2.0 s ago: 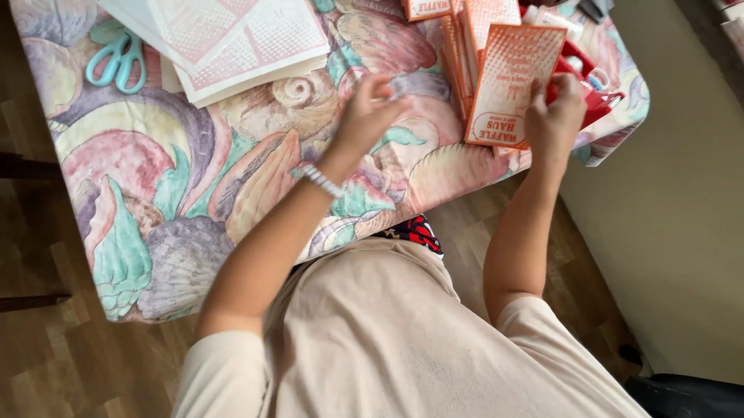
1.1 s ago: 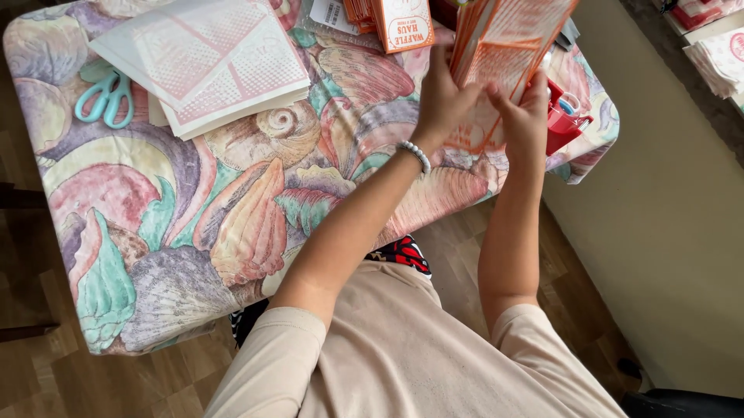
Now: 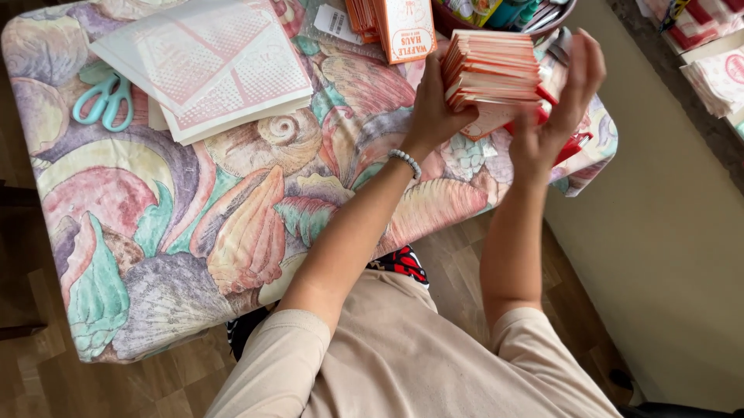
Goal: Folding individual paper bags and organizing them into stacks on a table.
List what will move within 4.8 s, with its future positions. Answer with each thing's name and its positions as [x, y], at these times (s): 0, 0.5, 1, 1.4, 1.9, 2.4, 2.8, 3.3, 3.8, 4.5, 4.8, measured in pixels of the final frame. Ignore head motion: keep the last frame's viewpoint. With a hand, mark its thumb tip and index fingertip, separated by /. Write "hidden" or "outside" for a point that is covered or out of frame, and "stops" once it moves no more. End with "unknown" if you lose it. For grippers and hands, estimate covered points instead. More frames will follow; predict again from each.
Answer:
stack of folded orange Waffle Haus paper bags: [491, 77] [474, 71] [475, 76] [478, 73] [479, 75] [486, 77] [481, 77] [475, 78] [476, 74] [481, 80] [478, 81]
left hand: [478, 105]/[455, 56] [478, 104]/[455, 49] [476, 104]/[449, 49] [476, 110]/[456, 89] [484, 112]/[478, 83] [488, 112]/[478, 84] [489, 119]/[465, 87] [482, 117]/[470, 90] [471, 109]/[473, 85] [455, 102]/[487, 91] [464, 96]/[473, 94]
right hand: [527, 101]/[574, 39] [480, 97]/[471, 78] [477, 89]/[487, 77] [474, 98]/[488, 75] [476, 100]/[491, 80] [511, 77]/[508, 72] [497, 92]/[496, 85] [476, 90]/[480, 89] [481, 81]/[491, 68] [494, 106]/[576, 40] [490, 108]/[503, 104]

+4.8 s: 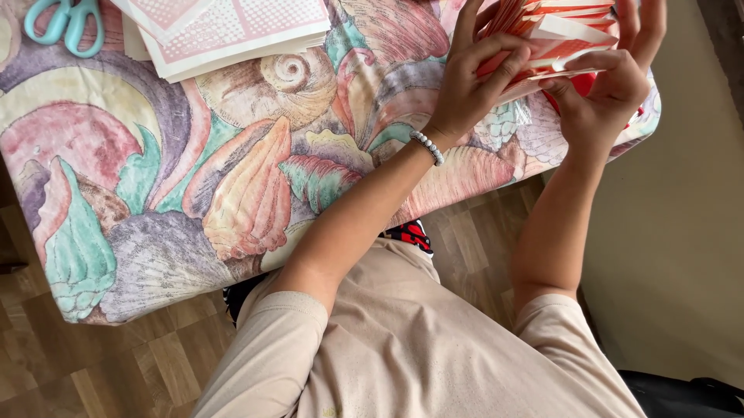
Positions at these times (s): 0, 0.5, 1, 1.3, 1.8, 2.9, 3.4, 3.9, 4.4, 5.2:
stack of folded orange Waffle Haus paper bags: [551, 37] [547, 52] [547, 52] [550, 47] [558, 36] [553, 23] [555, 24] [554, 31] [510, 70] [498, 63]
left hand: [524, 54]/[533, 52] [534, 20]/outside [545, 40]/outside [519, 51]/outside [517, 71]/outside [502, 20]/outside [525, 71]/[525, 60] [522, 56]/[511, 33] [496, 6]/outside [463, 24]/[465, 23]
right hand: [550, 72]/[564, 68] [541, 89]/[563, 73] [541, 105]/[562, 75] [526, 75]/[565, 49] [527, 65]/outside [548, 50]/[563, 24] [546, 61]/[560, 24] [552, 77]/[561, 52] [528, 48]/[521, 28] [497, 98]/[486, 81]

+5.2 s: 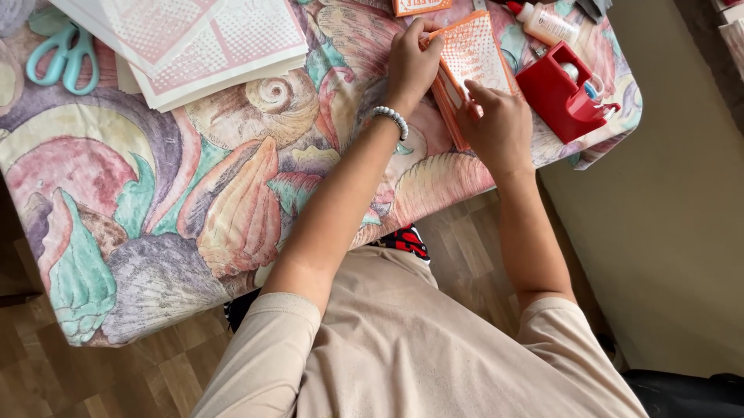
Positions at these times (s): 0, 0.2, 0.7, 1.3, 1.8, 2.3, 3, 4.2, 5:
stack of folded orange Waffle Haus paper bags: [474, 72] [473, 74] [470, 72] [470, 85] [476, 78] [472, 86] [502, 58] [493, 97] [489, 71]
left hand: [439, 38]/[440, 37] [436, 42]/[439, 38] [449, 38]/[441, 34] [440, 41]/[435, 62] [436, 79]/[426, 71] [447, 60]/[450, 20] [459, 50]/[465, 21] [499, 161]/[488, 159] [479, 77]/[445, 62]
right hand: [476, 106]/[463, 91] [459, 101]/[470, 120] [478, 95]/[477, 114] [473, 97]/[472, 82] [469, 118]/[465, 113] [461, 112]/[509, 55] [517, 79]/[601, 18] [474, 60]/[465, 48] [581, 106]/[550, 89]

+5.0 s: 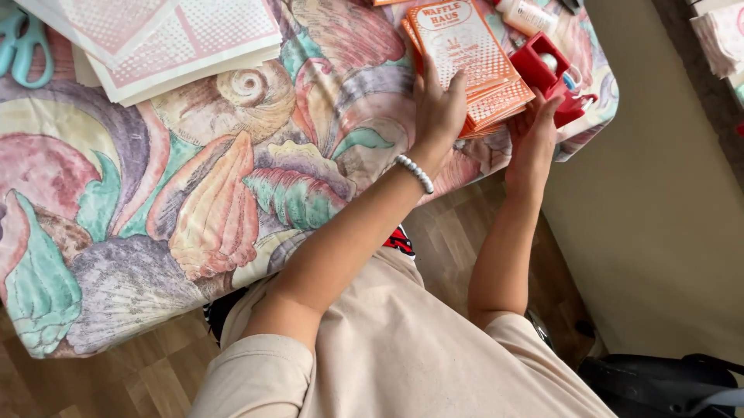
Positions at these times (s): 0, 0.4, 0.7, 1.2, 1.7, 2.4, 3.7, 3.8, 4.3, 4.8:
thin bundle of unfolded white printed paper sheets: [145, 19] [145, 19] [145, 19] outside outside outside outside outside [240, 156] [246, 136]
left hand: [459, 70]/[425, 54] [486, 78]/[455, 65] [318, 81]/[288, 38] [6, 127]/outside [118, 117]/[109, 106] [137, 47]/[149, 46] [78, 18]/outside [90, 44]/outside [126, 176]/[138, 143] [108, 207]/[137, 198]
right hand: [562, 99]/[530, 82] [542, 93]/[524, 77] [415, 87]/[441, 63] [153, 91]/[127, 18] [185, 43]/[182, 44] [173, 41]/[171, 41] outside/[185, 7] [119, 2]/[140, 33] [277, 198]/[340, 92] [280, 146]/[305, 154]

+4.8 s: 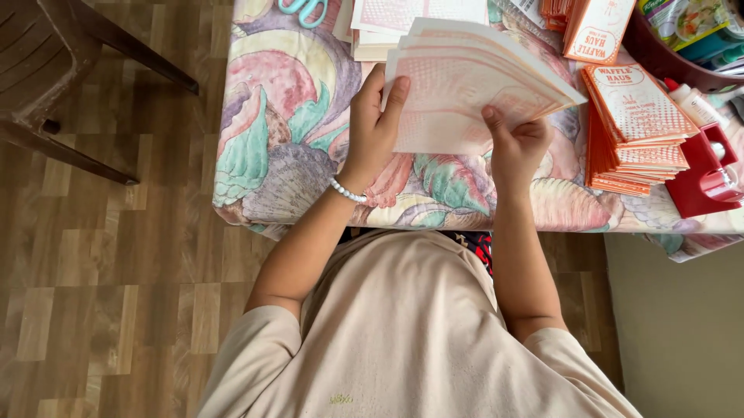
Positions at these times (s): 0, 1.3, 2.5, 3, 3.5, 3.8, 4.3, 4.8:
thin bundle of unfolded white printed paper sheets: [471, 88] [478, 92] [462, 103] [460, 95] [450, 80] [450, 87] [441, 85] [457, 149]
left hand: [405, 80]/[406, 90] [436, 66]/[452, 65] [389, 88]/[391, 101] [382, 87]/[387, 97] [375, 82]/[384, 76] [372, 81]/[379, 86] [373, 83]/[382, 92] [386, 127]/[385, 118]
right hand: [485, 108]/[497, 123] [478, 115]/[616, 24] [490, 112]/[536, 69] [476, 101]/[571, 21] [480, 96]/[509, 63] [497, 92]/[575, 49] [477, 37]/[486, 46] [490, 85]/[486, 86]

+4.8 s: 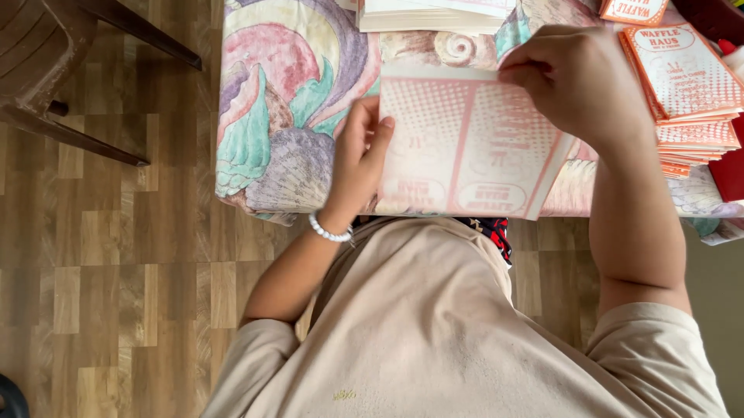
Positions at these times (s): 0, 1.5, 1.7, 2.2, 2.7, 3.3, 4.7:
thin bundle of unfolded white printed paper sheets: [471, 142] [452, 141] stops
left hand: [391, 119]/[391, 108] [395, 83]/[403, 83] [393, 90]/[392, 94] [390, 86]/[419, 77] [380, 86]/[369, 100] [415, 121]/[429, 81] [432, 111]/[450, 79]
right hand: [510, 67]/[506, 68] [497, 85]/[476, 87] [493, 89]/[465, 86] [479, 99]/[437, 89] [474, 102]/[429, 91] [483, 98]/[455, 89] [510, 93]/[486, 86]

